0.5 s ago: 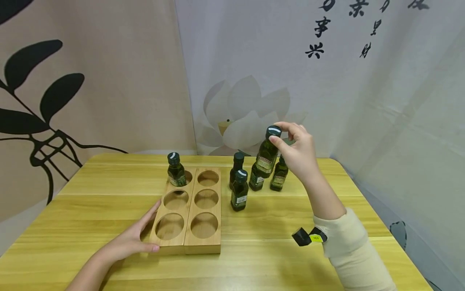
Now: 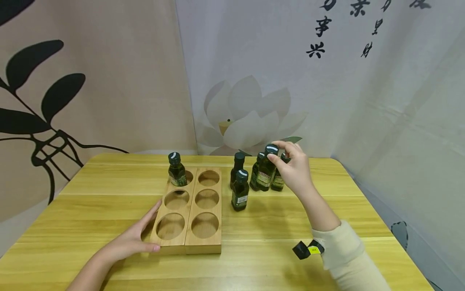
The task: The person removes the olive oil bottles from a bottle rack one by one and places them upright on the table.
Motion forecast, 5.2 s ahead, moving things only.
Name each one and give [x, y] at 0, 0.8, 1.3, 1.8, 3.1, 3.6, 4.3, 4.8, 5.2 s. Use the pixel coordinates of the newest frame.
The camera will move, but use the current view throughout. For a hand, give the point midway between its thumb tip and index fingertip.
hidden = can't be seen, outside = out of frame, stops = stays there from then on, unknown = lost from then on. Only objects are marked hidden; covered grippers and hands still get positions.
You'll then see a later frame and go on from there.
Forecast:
small dark green olive oil bottle: [266, 171] [264, 189] [263, 193] stops
right hand: [265, 150] [261, 171] [260, 174] [261, 170] [211, 138] [189, 143] [173, 152] [171, 155] [169, 156]

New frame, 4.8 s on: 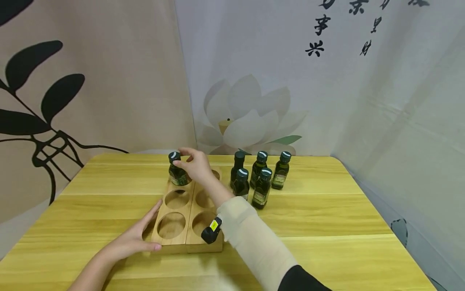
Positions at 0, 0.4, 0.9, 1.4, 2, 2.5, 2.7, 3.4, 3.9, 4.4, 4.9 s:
small dark green olive oil bottle: [178, 171] [178, 171] [179, 167] [182, 156] [196, 147] [220, 145] [233, 144] [278, 142] [295, 152] [293, 168] [289, 179]
right hand: [171, 154] [170, 156] [171, 149] [175, 137] [189, 124] [217, 122] [232, 120] [280, 119] [298, 130] [297, 148] [292, 162]

